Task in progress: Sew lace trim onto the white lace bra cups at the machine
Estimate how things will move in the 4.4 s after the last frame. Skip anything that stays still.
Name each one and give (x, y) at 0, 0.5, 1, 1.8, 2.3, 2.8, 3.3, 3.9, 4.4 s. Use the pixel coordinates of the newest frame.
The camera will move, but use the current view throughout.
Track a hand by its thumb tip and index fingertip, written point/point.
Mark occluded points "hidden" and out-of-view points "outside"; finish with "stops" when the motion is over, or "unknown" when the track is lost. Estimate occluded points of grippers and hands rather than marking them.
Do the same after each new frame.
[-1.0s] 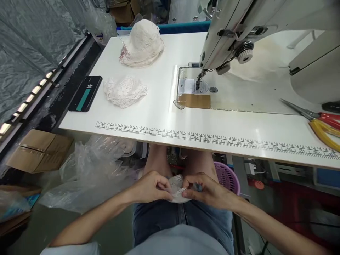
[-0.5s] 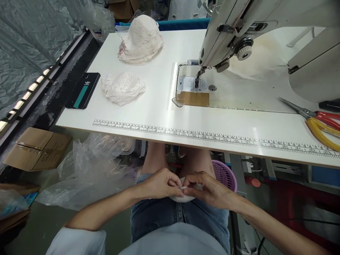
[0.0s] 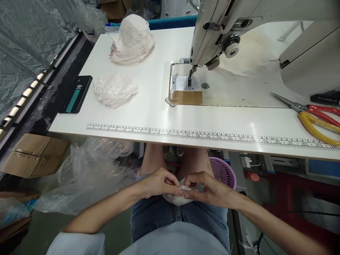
white lace bra cup: (178, 195) (187, 194) (205, 190) (188, 187) (188, 193) (186, 190) (185, 188) (182, 188) (184, 190)
red and yellow scissors: (311, 115) (311, 115) (311, 115) (301, 128) (231, 198) (223, 198) (221, 194) (218, 194) (216, 194)
left hand: (188, 194)/(183, 195) (196, 193)/(186, 189) (210, 195)/(194, 186) (193, 186)/(189, 181) (188, 194)/(189, 188) (188, 191)/(190, 185) (189, 188)/(190, 183) (188, 188)/(188, 183) (190, 191)/(190, 186)
right hand: (184, 195)/(188, 194) (190, 189)/(195, 192) (257, 185)/(254, 188) (318, 141)/(321, 127) (228, 216)/(216, 181) (221, 214)/(211, 181) (219, 202)/(210, 188) (217, 204)/(209, 188) (214, 200)/(210, 193)

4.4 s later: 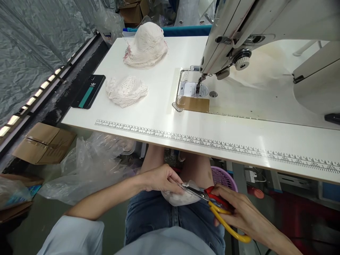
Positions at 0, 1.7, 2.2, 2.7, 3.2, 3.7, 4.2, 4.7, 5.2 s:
white lace bra cup: (181, 195) (181, 195) (182, 189) (179, 190) (177, 189) (180, 196) (187, 199) (182, 199) (177, 197)
red and yellow scissors: (214, 203) (214, 203) (280, 188) (300, 141) stops
left hand: (188, 196)/(188, 192) (188, 196)/(187, 192) (186, 192)/(188, 185) (183, 193)/(183, 188) (178, 191)/(177, 186) (184, 198)/(182, 195) (186, 200)/(183, 197) (183, 203)/(181, 199) (169, 203)/(172, 200)
right hand: (212, 209)/(207, 202) (210, 211)/(209, 201) (261, 203)/(256, 183) unknown

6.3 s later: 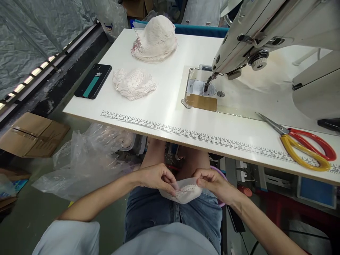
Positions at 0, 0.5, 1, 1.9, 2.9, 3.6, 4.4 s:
white lace bra cup: (184, 191) (186, 189) (189, 186) (154, 88) (158, 36) (155, 39) (155, 39)
left hand: (179, 197)/(181, 192) (175, 193)/(178, 189) (174, 195)/(180, 184) unknown
right hand: (196, 181)/(195, 186) (202, 178)/(203, 184) (192, 176)/(195, 182) (147, 18)/(156, 45) (168, 14)/(170, 14) (149, 81)/(148, 76) (148, 78)/(147, 78)

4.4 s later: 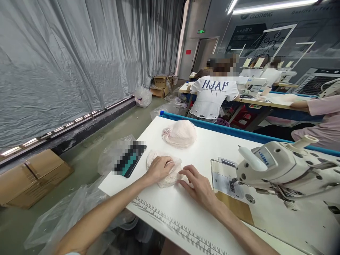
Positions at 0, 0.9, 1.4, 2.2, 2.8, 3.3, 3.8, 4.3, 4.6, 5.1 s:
white lace piece: hidden hidden (165, 174) (177, 183) (222, 223) (220, 216) (219, 214) (215, 212) (216, 211) (221, 213)
white lace piece: hidden hidden hidden (189, 169) outside (289, 249) (286, 246) (285, 244) (289, 246) outside
left hand: (174, 163)/(171, 170) (175, 172)/(169, 174) (174, 168)/(165, 168) (195, 171)/(186, 174) (238, 242)/(234, 245) (217, 224)/(230, 223) (223, 232)/(239, 227) (223, 249)/(248, 230) (232, 245)/(240, 211) (230, 233)/(250, 225)
right hand: (182, 177)/(180, 174) (189, 181)/(185, 182) (181, 172)/(179, 170) (206, 174)/(195, 169) outside unknown

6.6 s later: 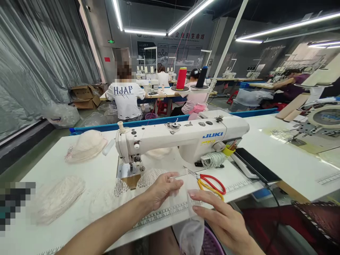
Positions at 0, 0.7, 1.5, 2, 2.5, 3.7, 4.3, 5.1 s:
sheer white mesh piece: (187, 216) (159, 236) (153, 245) outside (119, 236) (107, 199) stops
sheer white mesh piece: hidden hidden hidden hidden hidden hidden (169, 160) (198, 173)
left hand: (186, 178)/(183, 176) (145, 225)/(144, 236) (137, 244)/(144, 249) (123, 233)/(124, 241) (100, 210)/(106, 215) (144, 181)/(153, 179) (161, 160)/(166, 155) (177, 157)/(180, 157)
right hand: (207, 213)/(194, 210) (164, 217)/(168, 224) (147, 229)/(152, 238) (125, 234)/(131, 236) (119, 207)/(125, 220) (163, 147)/(163, 143) (167, 151)/(167, 147) (224, 174)/(220, 172)

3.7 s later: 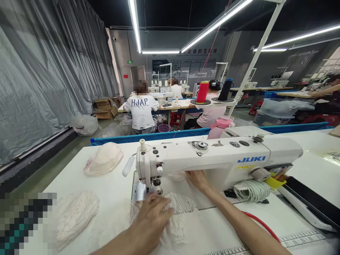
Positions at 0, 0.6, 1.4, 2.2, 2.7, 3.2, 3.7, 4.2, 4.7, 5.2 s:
white lace piece: (123, 220) (123, 220) (123, 220) (123, 220) (123, 220) (123, 220) (124, 228) (142, 223) (138, 228) (140, 227)
white lace piece: (180, 220) (180, 220) (180, 220) (180, 220) (180, 220) (180, 220) (175, 218) (179, 188) (183, 191) (183, 191)
sheer white mesh piece: (120, 227) (120, 227) (120, 227) (120, 227) (120, 227) (120, 227) (124, 233) (143, 231) (138, 237) (139, 236)
sheer white mesh piece: hidden (190, 185) (241, 218) (234, 237) outside outside (176, 221) (178, 190) (182, 192) (182, 192)
left hand: (162, 213)/(173, 211) (180, 184)/(186, 177) (202, 184)/(204, 183) (230, 219)/(216, 217) (223, 241)/(226, 235) outside (122, 220)/(131, 210) (132, 228)/(136, 220) (129, 202)/(131, 206) (131, 198)/(130, 203)
right hand: (181, 167)/(181, 162) (186, 172)/(186, 167) (289, 230)/(285, 228) (248, 234)/(242, 218) (226, 251)/(215, 237) outside (181, 201)/(184, 203) (182, 201)/(182, 191) (147, 209)/(145, 212) (148, 203)/(146, 201)

